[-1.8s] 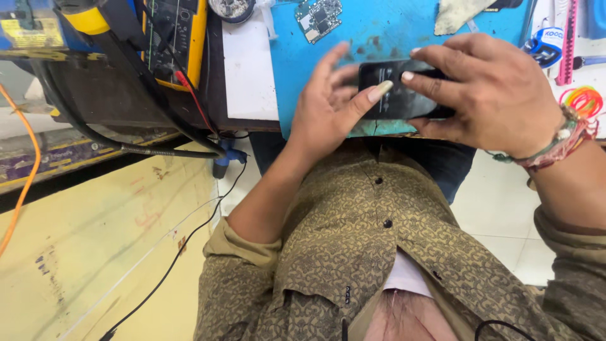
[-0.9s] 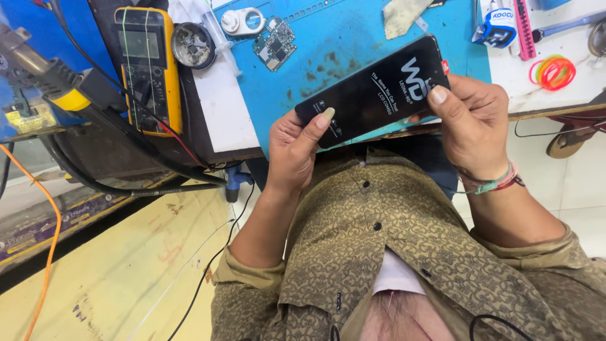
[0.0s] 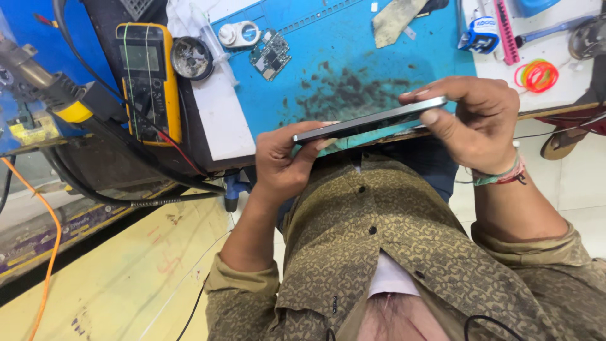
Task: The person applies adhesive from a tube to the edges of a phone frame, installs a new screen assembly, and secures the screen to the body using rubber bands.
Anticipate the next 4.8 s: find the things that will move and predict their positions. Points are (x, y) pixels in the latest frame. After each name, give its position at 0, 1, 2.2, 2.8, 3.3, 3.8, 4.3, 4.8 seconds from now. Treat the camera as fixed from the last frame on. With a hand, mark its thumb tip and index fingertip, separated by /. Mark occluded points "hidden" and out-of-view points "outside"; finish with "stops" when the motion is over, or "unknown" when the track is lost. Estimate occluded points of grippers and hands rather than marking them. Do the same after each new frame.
black smartphone with WD screen film: (369, 121) (319, 96) (373, 101) (386, 117) (337, 148) (357, 133) (362, 149) (387, 80)
orange rubber band: hidden hidden hidden outside (379, 127) (420, 93) (415, 133) (393, 36)
left hand: (323, 139)/(328, 124) (306, 76)/(311, 60) (373, 67)/(386, 54) (373, 80)/(389, 63) (351, 112)/(365, 95) (380, 100)/(390, 85) (389, 125)/(397, 111) (378, 56)/(386, 35)
right hand: (418, 117)/(418, 99) (541, 74)/(563, 74) (411, 35)/(405, 21) (494, 28)/outside (410, 138)/(393, 120) (393, 86)/(371, 36) (404, 91)/(364, 59) (475, 37)/outside

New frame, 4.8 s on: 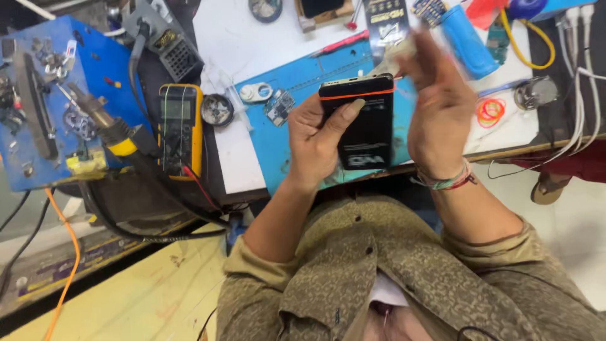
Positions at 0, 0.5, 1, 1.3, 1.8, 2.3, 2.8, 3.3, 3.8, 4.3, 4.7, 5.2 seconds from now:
black smartphone with WD screen film: (360, 125) (332, 166) (334, 129) (336, 135) (336, 135) (336, 135) (336, 135) (344, 129) (359, 130) (369, 135) (311, 142) (372, 178)
orange rubber band: (357, 95) (365, 143) (299, 129) (301, 137) (301, 137) (301, 137) (301, 137) hidden hidden hidden (300, 182) (324, 187)
green rubber band: hidden hidden hidden (514, 85) (392, 125) (403, 130) (427, 157) (399, 141) (393, 127) (410, 137) (351, 121) (376, 151)
orange rubber band: hidden hidden hidden hidden (382, 141) (367, 103) (363, 108) (363, 108) (363, 108) (363, 108) (363, 108) hidden
left hand: (358, 111)/(363, 96) (354, 146)/(360, 137) (308, 148)/(301, 128) (308, 178)/(288, 155) (380, 133)/(386, 124) (371, 120)/(360, 94) (388, 180)/(386, 166) (364, 150)/(338, 104) (351, 133)/(351, 116) (369, 145)/(371, 128) (316, 128)/(324, 114) (375, 183)/(382, 173)
right hand: (426, 97)/(425, 61) (391, 109)/(395, 114) (502, 121)/(504, 117) (518, 91)/(520, 88) (405, 136)/(396, 131) (412, 136)/(407, 133) (410, 171)/(428, 129) (385, 149)/(387, 122) (376, 128)/(374, 112) (382, 170)/(395, 101) (409, 167)/(399, 153) (367, 125)/(350, 111)

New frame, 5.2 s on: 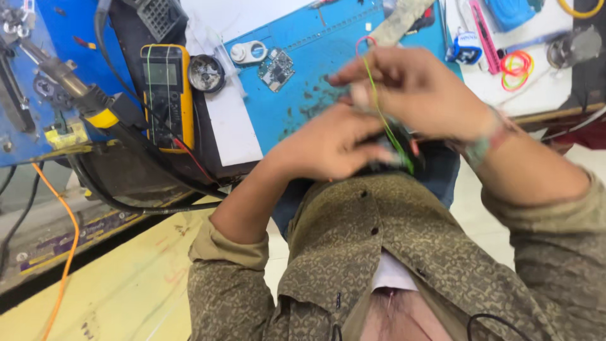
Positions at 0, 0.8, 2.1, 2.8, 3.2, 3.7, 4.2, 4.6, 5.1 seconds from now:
black smartphone with WD screen film: (379, 152) (353, 116) (357, 108) (360, 104) (360, 104) (375, 113) (331, 78) (371, 116) (376, 128)
orange rubber band: (324, 162) (365, 170) (397, 98) (398, 94) (398, 94) (417, 114) (348, 51) (377, 91) (414, 143)
green rubber band: (383, 118) (393, 75) (317, 116) (320, 107) hidden hidden hidden hidden hidden
orange rubber band: hidden hidden (414, 38) (372, 142) (459, 102) (401, 119) (350, 103) (400, 111) (380, 119)
left hand: (382, 155)/(390, 143) (339, 88)/(346, 72) (326, 127)/(353, 130) (347, 133)/(349, 125) (381, 143)/(370, 90) (361, 130)/(378, 88) (346, 109)/(330, 60) (361, 144)/(371, 87) (365, 147)/(370, 89)
right hand: (374, 88)/(353, 70) (458, 94)/(453, 41) (424, 33)/(435, 25) (405, 155)/(401, 156) (416, 134)/(459, 60) (389, 130)/(400, 108) (391, 139)/(383, 147) (388, 120)/(404, 47) (374, 119)/(364, 74)

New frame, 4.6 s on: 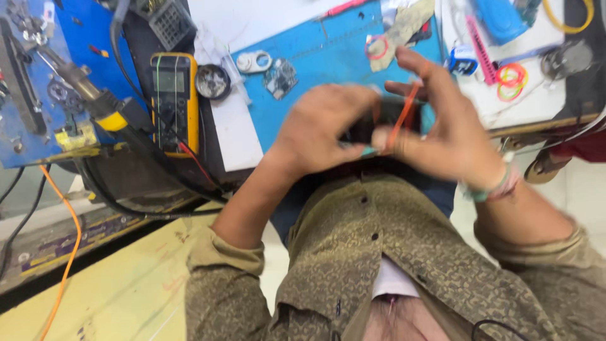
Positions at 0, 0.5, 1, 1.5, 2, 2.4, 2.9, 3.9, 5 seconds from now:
black smartphone with WD screen film: (374, 120) (379, 132) (358, 77) (367, 109) (358, 102) (337, 110) (353, 101) (353, 101) (370, 119)
orange rubber band: (381, 97) (417, 147) (405, 121) (393, 97) (381, 72) (303, 88) (315, 111) (315, 111) hidden
green rubber band: hidden hidden (372, 135) (369, 133) (366, 131) (364, 129) (390, 89) (390, 89) (409, 121)
orange rubber band: (402, 116) (384, 122) (398, 77) (384, 102) (360, 96) (319, 99) (336, 102) (336, 102) hidden
pink rubber band: (377, 48) (377, 48) (377, 48) (377, 48) (377, 48) (363, 42) (401, 36) (388, 120) (379, 118)
left hand: (365, 148)/(375, 93) (369, 152)/(374, 95) (375, 98)/(359, 61) (358, 141)/(364, 81) (368, 131)/(339, 82) (333, 120)/(337, 103) (347, 136)/(365, 127) (377, 126)/(376, 125) (353, 130)/(369, 97)
right hand: (391, 124)/(407, 55) (378, 124)/(368, 80) (441, 112)/(435, 96) (377, 111)/(384, 75) (388, 118)/(397, 114) (376, 43)/(380, 41) (422, 31)/(425, 30) (438, 136)/(432, 152) (381, 142)/(385, 106)

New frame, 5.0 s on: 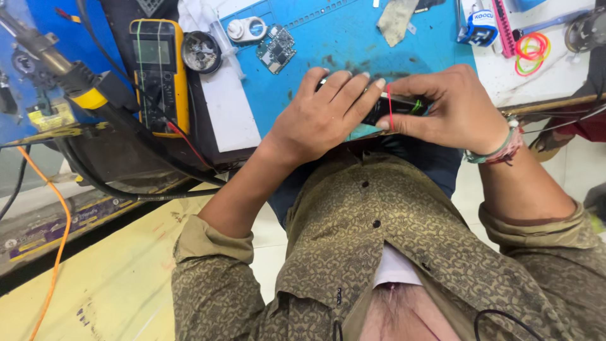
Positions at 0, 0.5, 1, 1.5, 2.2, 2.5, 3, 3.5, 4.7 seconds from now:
black smartphone with WD screen film: (374, 102) (311, 43) (385, 140) (363, 102) (363, 90) (362, 91) (379, 128) (375, 131) (338, 68)
orange rubber band: hidden (314, 105) hidden hidden (336, 155) (336, 157) hidden hidden hidden
green rubber band: (417, 106) (423, 129) (430, 155) (409, 94) (387, 50) (387, 54) (428, 125) (420, 128) (332, 30)
orange rubber band: hidden hidden (359, 148) (340, 123) (340, 113) (340, 115) (354, 143) (352, 146) (332, 95)
pink rubber band: (390, 107) (403, 65) (400, 94) (371, 101) (365, 84) (365, 86) (389, 127) (386, 130) (337, 58)
left hand: (354, 114)/(374, 77) (337, 54)/(325, 18) (372, 162)/(390, 104) (362, 138)/(359, 68) (372, 125)/(359, 82) (369, 127)/(358, 83) (373, 162)/(372, 78) (371, 162)/(371, 78) (372, 120)/(365, 86)
right hand: (384, 128)/(390, 88) (489, 125)/(456, 114) (406, 9)/(385, 1) (397, 53)/(384, 53) (386, 95)/(395, 90) (386, 99)/(394, 93) (447, 64)/(392, 94) (416, 70)/(393, 96) (495, 53)/(482, 70)

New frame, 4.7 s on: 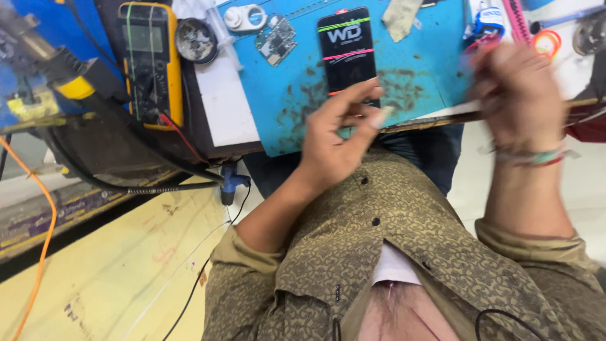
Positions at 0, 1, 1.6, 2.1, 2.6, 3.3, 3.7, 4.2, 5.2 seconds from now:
black smartphone with WD screen film: (348, 64) (361, 72) (368, 90) outside (382, 31) (383, 92) (366, 63) (349, 56) (353, 64)
orange rubber band: hidden (370, 116) (369, 140) (381, 120) (397, 95) (389, 145) (418, 44) (361, 10) (362, 20)
green rubber band: (344, 25) (366, 25) outside outside outside (389, 39) (309, 69) (337, 101) (344, 110)
orange rubber band: (341, 92) (362, 91) (375, 116) outside (382, 55) (380, 119) (383, 58) (352, 38) (355, 49)
pink rubber band: (347, 54) (366, 56) (319, 11) outside outside (388, 77) (344, 74) (344, 73) (348, 84)
pink rubber band: (481, 49) (453, 103) (426, 81) (397, 57) (383, 37) (388, 104) (365, 52) (338, 58) (343, 62)
red-orange rubber band: hidden hidden hidden hidden hidden (566, 38) (570, 21) (573, 5) (567, 1)
left hand: (380, 119)/(375, 85) (367, 139)/(357, 5) (371, 152)/(398, 38) (344, 15)/outside (406, 113)/outside (404, 155)/(378, 25) (330, 76)/(339, 71) (344, 121)/(329, 89) (340, 129)/(322, 93)
right hand: (505, 57)/(491, 73) (423, 121)/(461, 65) (386, 89)/(382, 8) (470, 136)/(446, 133) (436, 113)/(400, 40) (390, 122)/(381, 109) (539, 39)/(542, 36) (559, 55)/(563, 41) (560, 54)/(568, 44)

